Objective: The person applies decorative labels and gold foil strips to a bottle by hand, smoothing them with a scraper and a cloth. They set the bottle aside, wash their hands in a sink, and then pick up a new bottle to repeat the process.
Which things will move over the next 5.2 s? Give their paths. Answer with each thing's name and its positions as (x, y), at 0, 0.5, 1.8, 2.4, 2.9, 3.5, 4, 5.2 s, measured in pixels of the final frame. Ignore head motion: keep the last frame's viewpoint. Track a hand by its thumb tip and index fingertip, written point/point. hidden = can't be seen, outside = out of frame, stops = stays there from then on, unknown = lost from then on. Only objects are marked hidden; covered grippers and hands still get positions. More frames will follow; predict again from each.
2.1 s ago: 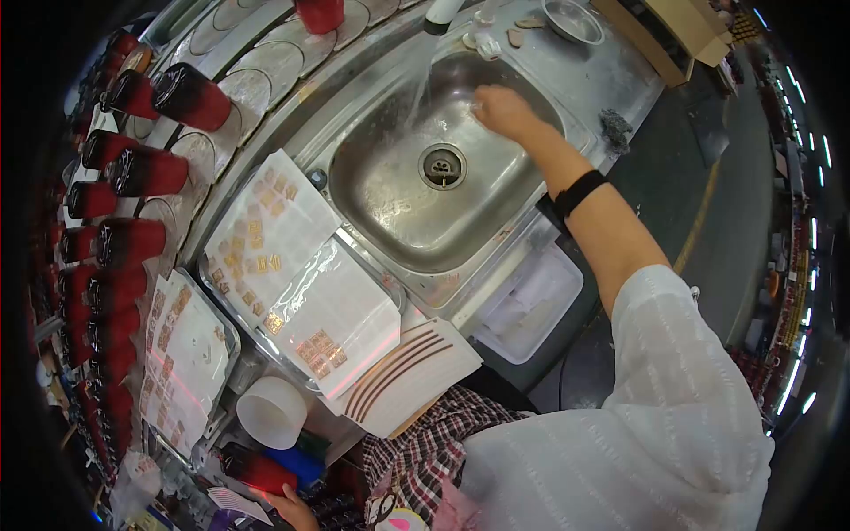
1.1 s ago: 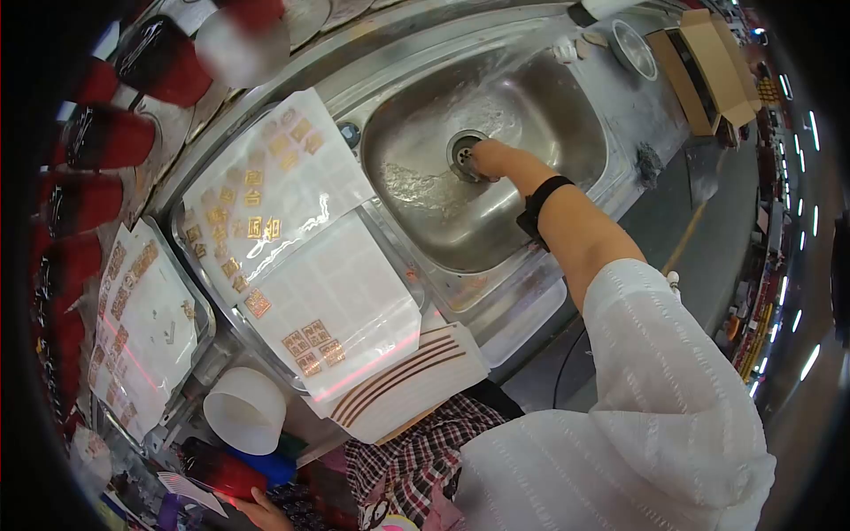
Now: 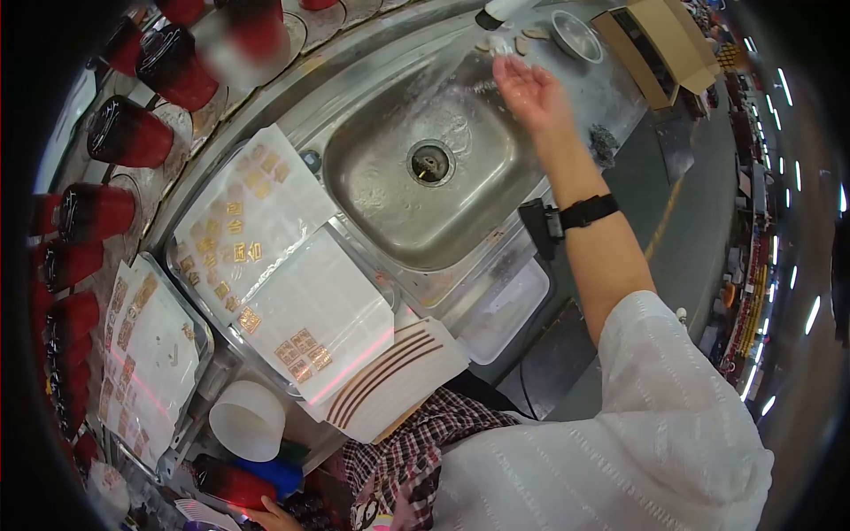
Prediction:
right hand: (524, 67)/(508, 62) (436, 165)/(429, 161) (431, 162)/(435, 161) (434, 160)/(436, 156) (435, 167)/(439, 162) (427, 165)/(428, 162) (433, 187)/(432, 183) (450, 186)/(451, 186)

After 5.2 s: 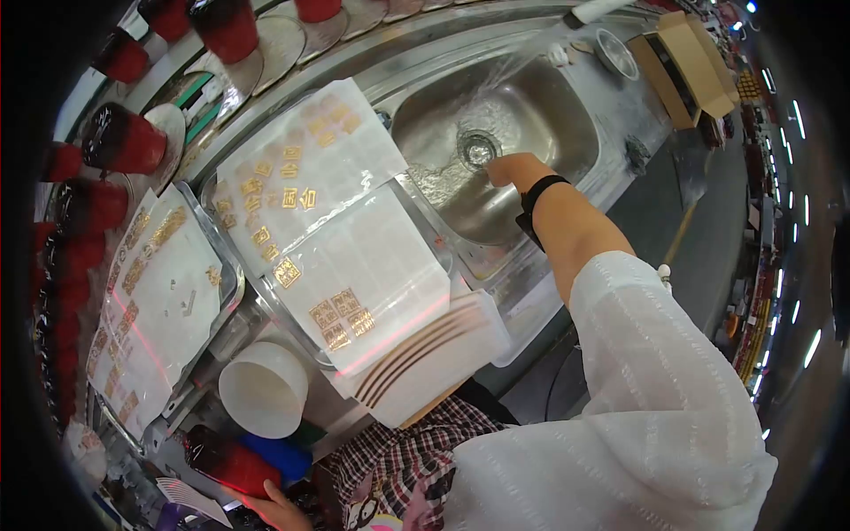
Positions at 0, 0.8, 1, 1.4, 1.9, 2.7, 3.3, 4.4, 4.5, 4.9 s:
left hand: (261, 482)/(224, 484) (260, 483)/(220, 483) (252, 493)/(212, 483) (220, 490)/(211, 458) (221, 495)/(219, 457) (281, 512)/(247, 507) (285, 504)/(230, 506) outside outside outside/(357, 514)
right hand: (497, 176)/(495, 177) (477, 165)/(478, 163) (478, 143)/(483, 139) (449, 226)/(455, 219) (327, 259)/(328, 233) (320, 447)/(312, 428) (331, 459)/(297, 446) (322, 464)/(302, 460) (323, 459)/(298, 455) (322, 456)/(306, 454)

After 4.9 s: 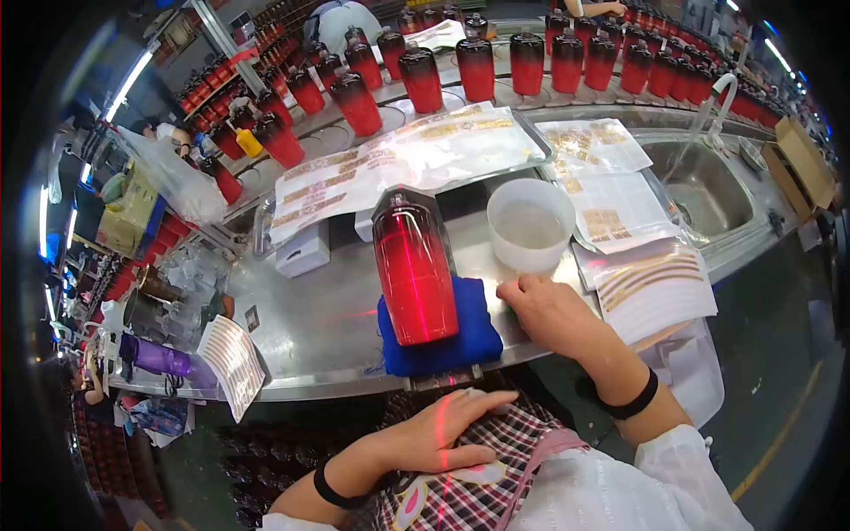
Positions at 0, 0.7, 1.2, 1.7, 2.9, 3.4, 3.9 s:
red and black bottle: (414, 272) (414, 272) (415, 274) (416, 275) (417, 253) stops
gold character decal: hidden hidden hidden (622, 169) (610, 140) (539, 270) (533, 207)
left hand: (493, 456)/(513, 397) (444, 409)/(440, 395) (442, 343)/(377, 284) (425, 341)/(375, 287) (409, 330)/(377, 274) (515, 249)/(519, 252) (485, 279)/(482, 275)
right hand: (523, 309)/(511, 294) (619, 244)/(597, 225) (616, 166)/(592, 155) (628, 169)/(622, 170) (611, 132)/(616, 129) (536, 255)/(544, 240) (535, 185)/(539, 177)

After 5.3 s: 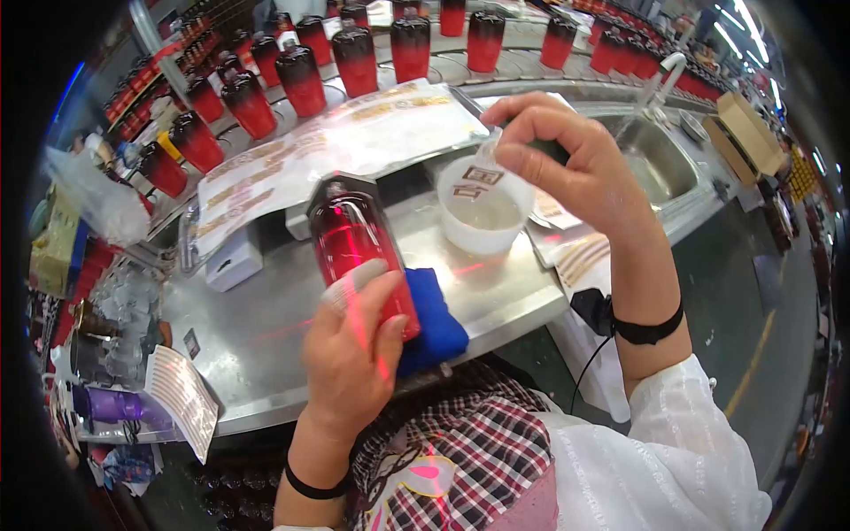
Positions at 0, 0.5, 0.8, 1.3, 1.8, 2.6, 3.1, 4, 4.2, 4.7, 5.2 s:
red and black bottle: (359, 255) (359, 255) (359, 255) (352, 268) (362, 270) (378, 275) (376, 277) (393, 270) (386, 271) (372, 272) (354, 273)
gold character decal: (475, 182) (549, 199) (462, 212) (341, 258) (357, 253) hidden hidden hidden hidden (420, 240) (337, 252)
left hand: (416, 327)/(391, 258) (484, 280)/(480, 218) (341, 268)/(303, 229) (348, 296)/(309, 242) (377, 330)/(324, 270) (398, 344)/(332, 277) (397, 348)/(328, 280) (423, 351)/(342, 272) unknown
right hand: (500, 159)/(506, 158) (562, 184)/(567, 178) (475, 206)/(481, 196) (343, 226)/(351, 219) (343, 231)/(359, 225) (384, 241)/(396, 229) (386, 246)/(396, 234) (411, 245)/(417, 232) (415, 244)/(423, 231) (415, 231)/(422, 217) (352, 217)/(364, 210)

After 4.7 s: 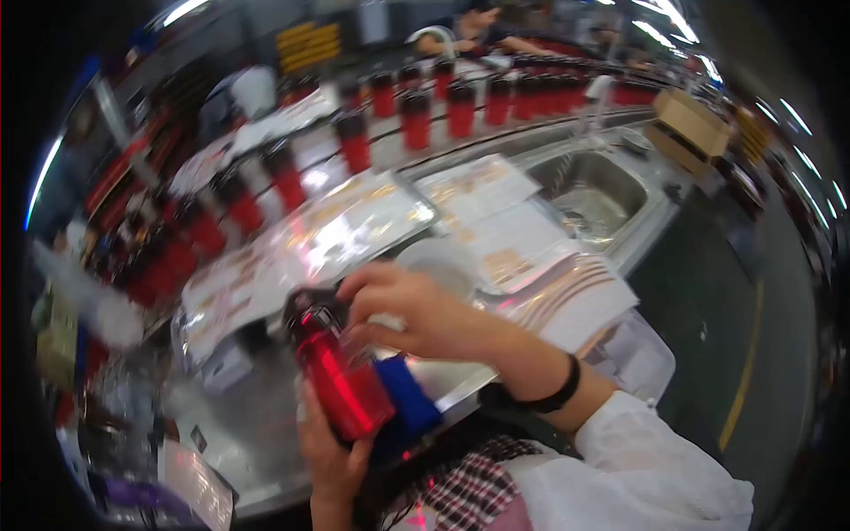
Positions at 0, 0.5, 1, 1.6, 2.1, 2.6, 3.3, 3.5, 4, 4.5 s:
red and black bottle: (339, 369) (323, 373) (327, 367) (329, 365) (328, 363) (327, 365) (322, 362) (323, 362) (326, 364) (313, 360)
dark green scraper: hidden hidden hidden hidden hidden hidden hidden hidden (330, 301) (349, 307)
gold character decal: (356, 352) (309, 362) (313, 349) (315, 345) (314, 344) (305, 342) (313, 349) stops
left hand: (376, 425)/(307, 382) (314, 405)/(280, 363) (310, 363)/(288, 337) (323, 360)/(289, 337) (327, 362)/(288, 337) (323, 363)/(288, 336) (292, 324)/(288, 311) (294, 325)/(293, 312) (289, 322)/(285, 308) (323, 358)/(298, 304)
right hand: (358, 340)/(361, 327) (310, 332)/(319, 324) (310, 325)/(316, 317) (312, 320)/(318, 312) (312, 322)/(319, 310) (328, 328)/(306, 309) (331, 342)/(308, 312) (330, 341)/(307, 311) (326, 307)/(326, 291) (340, 294)/(342, 277)

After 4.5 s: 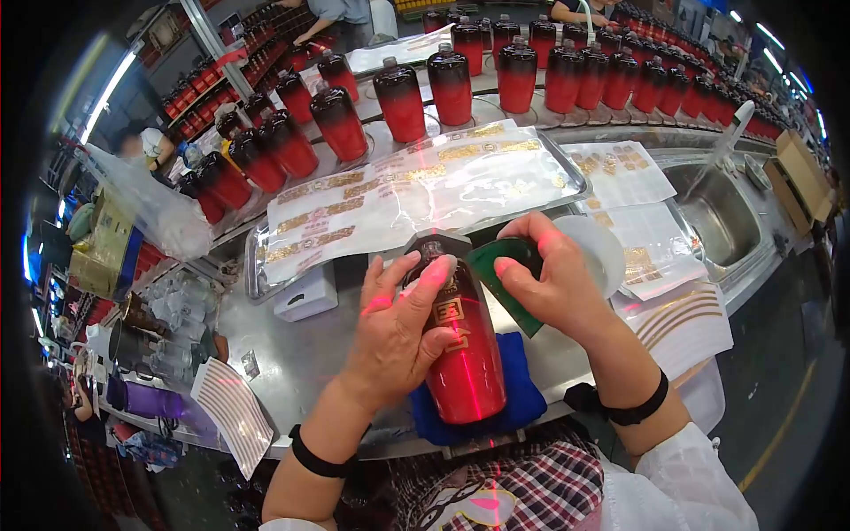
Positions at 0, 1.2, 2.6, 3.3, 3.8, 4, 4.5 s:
dark green scraper: (506, 279) (468, 321) (499, 323) (513, 301) hidden hidden hidden
translucent white plastic cup: (587, 255) (587, 255) (587, 255) (587, 255) (576, 270) (588, 257) (652, 186)
left hand: (466, 337)/(445, 260) (412, 362)/(377, 313) (468, 376)/(465, 308) (450, 415)/(407, 347) (450, 410)/(416, 359) (441, 418)/(411, 372) (423, 421)/(404, 383)
right hand: (501, 261)/(503, 238) (461, 347)/(461, 332) (495, 301)/(492, 297) (521, 317)/(508, 293) (597, 313)/(602, 309) (614, 304)/(617, 303) (671, 217)/(674, 215)

